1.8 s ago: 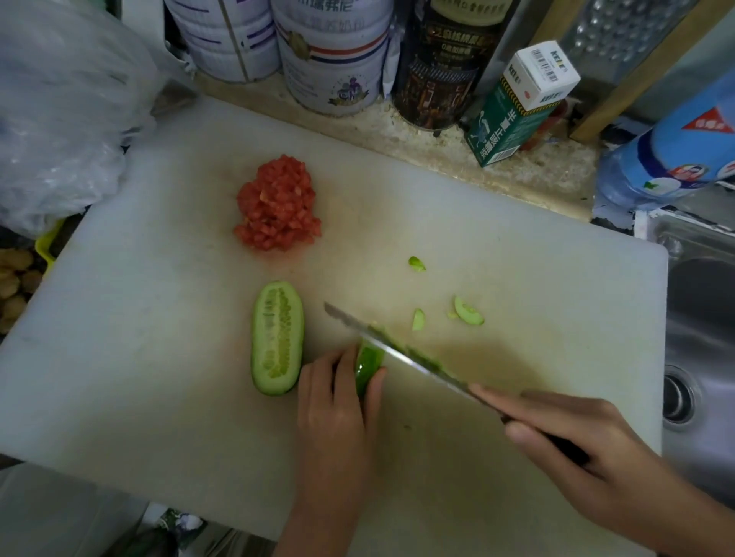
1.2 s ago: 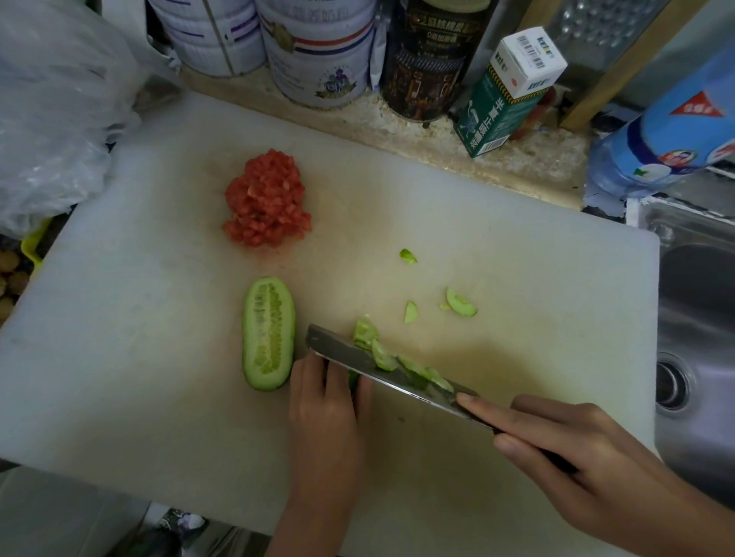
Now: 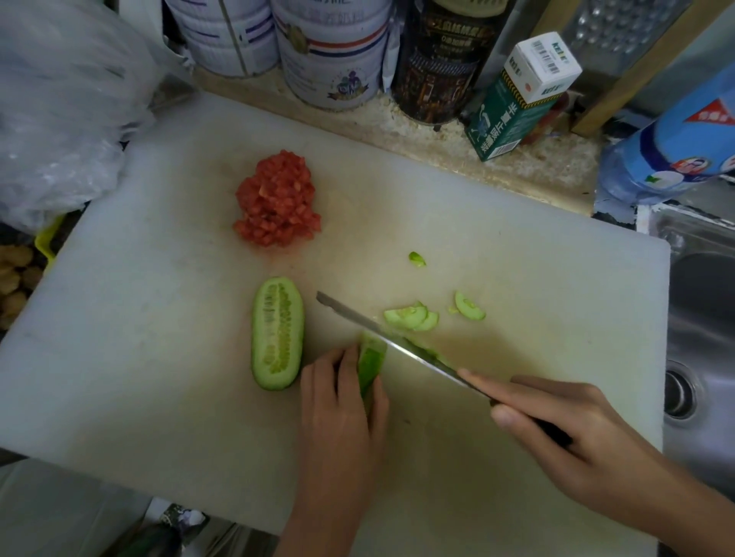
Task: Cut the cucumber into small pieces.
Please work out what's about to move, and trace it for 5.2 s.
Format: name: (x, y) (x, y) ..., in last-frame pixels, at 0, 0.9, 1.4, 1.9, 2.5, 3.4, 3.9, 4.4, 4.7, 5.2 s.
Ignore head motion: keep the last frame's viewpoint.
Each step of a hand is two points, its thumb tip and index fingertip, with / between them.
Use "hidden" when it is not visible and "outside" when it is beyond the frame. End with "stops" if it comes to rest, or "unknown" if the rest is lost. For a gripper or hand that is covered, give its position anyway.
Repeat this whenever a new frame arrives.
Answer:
kitchen knife with black handle: (419, 355) (420, 388) (399, 352) (420, 398) (415, 393) (400, 363) (412, 397) (412, 400) (410, 395) (398, 364)
shorter cucumber half: (369, 365) (359, 380) (365, 372) (355, 388) (355, 385) (362, 377) (354, 387) (353, 391) (353, 389) (361, 377)
right hand: (496, 403)/(459, 358) (496, 435)/(455, 388) (462, 388)/(427, 350) (499, 446)/(461, 396) (491, 440)/(452, 391) (461, 402)/(428, 364) (488, 444)/(449, 395) (491, 449)/(451, 396) (487, 442)/(446, 393) (455, 400)/(425, 361)

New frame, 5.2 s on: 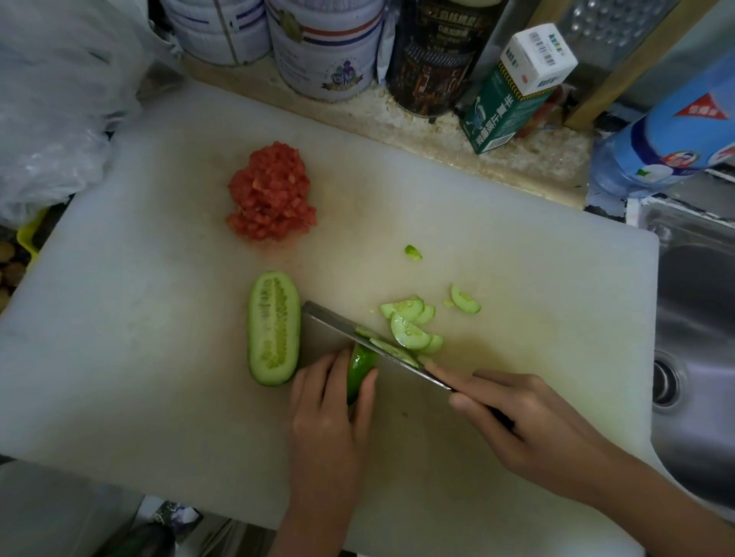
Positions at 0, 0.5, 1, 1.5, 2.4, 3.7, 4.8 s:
kitchen knife with black handle: (396, 357) (446, 320) (509, 331) (558, 337) (541, 349) (547, 324) (541, 302)
shorter cucumber half: (358, 371) (351, 346) (350, 358) (348, 375) stops
bunch of cucumber slices: (410, 325) (410, 325) (484, 342) (478, 332) (471, 318) (424, 327) (422, 333)
left hand: (369, 372)/(346, 351) (341, 366)/(334, 335) (459, 333)/(437, 287) (506, 355)/(507, 335) (465, 326)/(453, 305) (415, 335)/(395, 301) (416, 366)/(406, 333)
right hand: (454, 392)/(423, 354) (510, 391)/(481, 337) (552, 399)/(519, 352) (618, 403)/(568, 350) (581, 410)/(581, 374) (598, 396)/(568, 349) (594, 375)/(564, 328)

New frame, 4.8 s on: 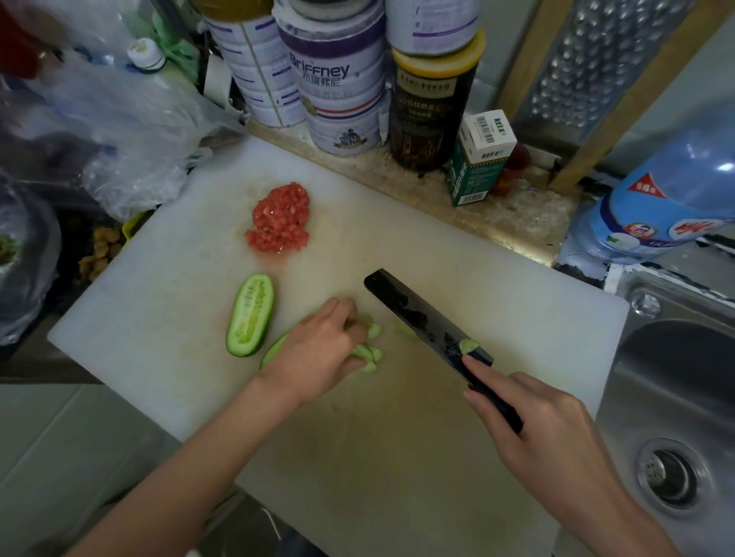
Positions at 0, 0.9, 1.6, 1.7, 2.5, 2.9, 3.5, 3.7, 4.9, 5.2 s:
kitchen knife with black handle: (440, 331) (444, 324) (383, 358) (375, 362) (386, 328) (383, 375) (414, 402) (414, 394) (440, 399) (410, 400)
bunch of cucumber slices: (365, 345) (368, 326) (356, 323) (354, 324) (360, 325) (364, 328) (382, 353) (386, 355) (373, 361) (371, 362)
left hand: (357, 373)/(354, 343) (366, 335)/(366, 316) (348, 339)/(364, 302) (347, 334)/(363, 306) (357, 337)/(377, 309) (369, 339)/(385, 311) (383, 365)/(382, 341) (389, 376)/(382, 348) (363, 292)/(371, 280) (359, 356)/(366, 347)
right hand: (466, 400)/(459, 357) (473, 387)/(464, 351) (381, 412)/(379, 386) (371, 413)/(368, 387) (385, 373)/(389, 343) (366, 419)/(374, 385) (398, 450)/(404, 418) (402, 445)/(405, 411) (437, 456)/(434, 417) (411, 465)/(411, 427)

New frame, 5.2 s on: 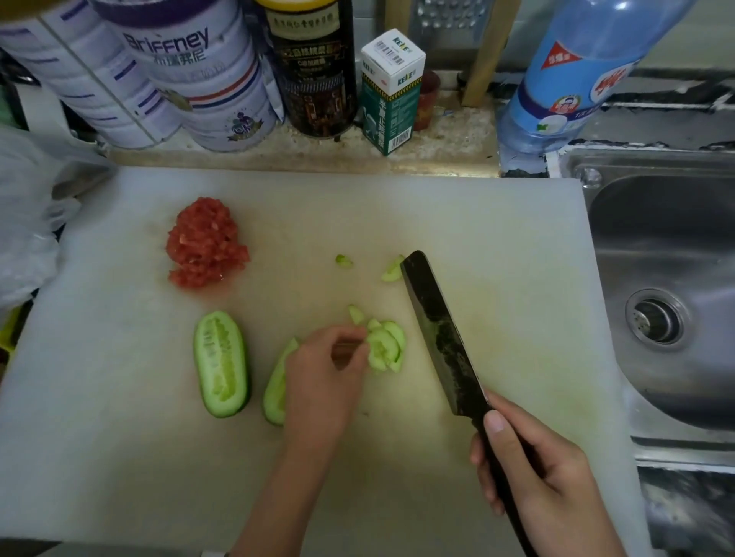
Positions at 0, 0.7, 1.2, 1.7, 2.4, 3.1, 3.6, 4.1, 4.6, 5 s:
kitchen knife with black handle: (451, 358) (428, 346) (452, 377) (437, 389) (431, 367) (419, 366) (416, 365) (402, 343) (455, 335) (435, 348)
bunch of cucumber slices: (384, 345) (380, 341) (397, 341) (398, 341) (393, 344) (391, 347) (392, 347) (390, 345) (399, 339) (393, 339)
left hand: (365, 346)/(369, 333) (401, 359)/(367, 326) (409, 354)/(392, 318) (390, 346)/(388, 316) (385, 339)/(377, 316) (389, 344)/(380, 334) (387, 348)/(380, 334) (387, 350)/(380, 334) (395, 350)/(381, 326) (403, 353)/(388, 319)
right hand: (488, 424)/(469, 384) (468, 391)/(443, 370) (484, 459)/(461, 420) (468, 471)/(442, 420) (459, 430)/(434, 387) (455, 430)/(433, 382) (445, 416)/(426, 385) (420, 395)/(409, 375) (501, 395)/(462, 366) (478, 410)/(441, 381)

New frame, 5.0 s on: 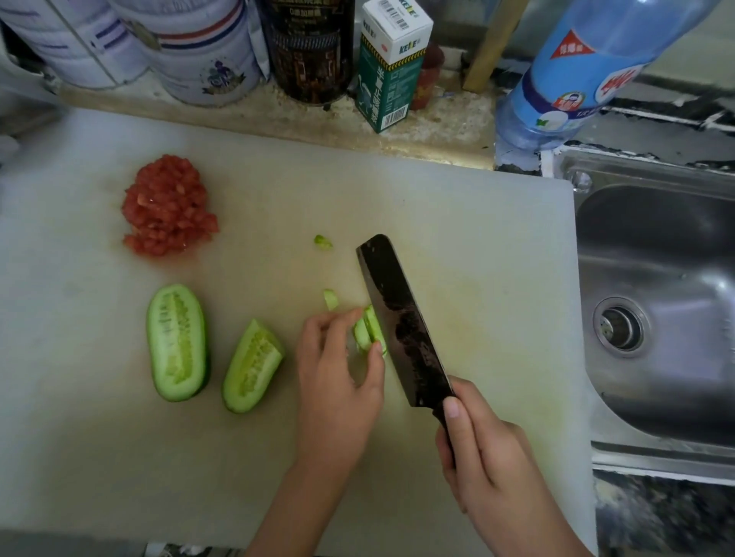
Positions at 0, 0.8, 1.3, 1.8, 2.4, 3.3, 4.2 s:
kitchen knife with black handle: (412, 345) (387, 356) (448, 337) (408, 354) (403, 336) (430, 359) (446, 324)
bunch of cucumber slices: (369, 330) (368, 334) (371, 332) (371, 334) (366, 330) (371, 316) (378, 304)
left hand: (377, 345)/(365, 309) (371, 348)/(362, 316) (374, 359)/(352, 322) (370, 354)/(353, 315) (370, 351)/(355, 316) (359, 322)/(355, 312) (372, 307)/(342, 256)
right hand: (451, 414)/(415, 379) (397, 402)/(388, 402) (479, 414)/(446, 384) (442, 447)/(429, 394) (432, 407)/(421, 395) (458, 425)/(452, 428) (466, 367)/(454, 390)

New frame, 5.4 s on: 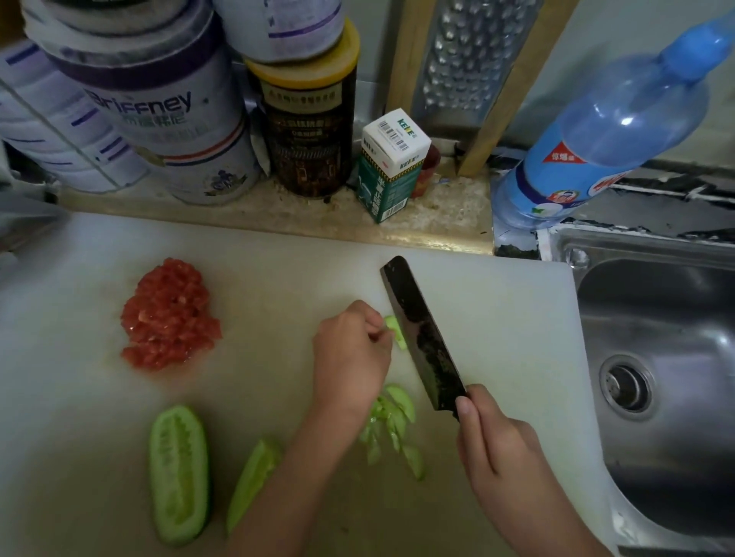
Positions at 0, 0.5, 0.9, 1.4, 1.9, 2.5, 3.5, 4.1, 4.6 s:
kitchen knife with black handle: (432, 354) (420, 346) (459, 364) (432, 371) (483, 433) (421, 434) (457, 392) (445, 423) (329, 535)
shorter cucumber half: (253, 482) (253, 482) (253, 482) (253, 482) (253, 482) (253, 482) (253, 482) (253, 482) (278, 472)
bunch of cucumber slices: (390, 419) (390, 419) (390, 419) (386, 413) (365, 385) (380, 387) (411, 359) (388, 399) (322, 414)
left hand: (385, 327)/(384, 322) (387, 324)/(386, 316) (372, 328)/(378, 319) (426, 459)/(334, 357) (384, 415)/(329, 350) (273, 475)/(267, 440) (420, 382)/(397, 334) (336, 342)/(337, 300) (291, 526)/(255, 463)
right hand: (462, 404)/(454, 428) (446, 392)/(456, 413) (492, 422)/(488, 440) (455, 406)/(460, 435) (539, 487)/(536, 510) (476, 426)/(491, 434) (507, 429)/(480, 385) (508, 487)/(483, 430) outside

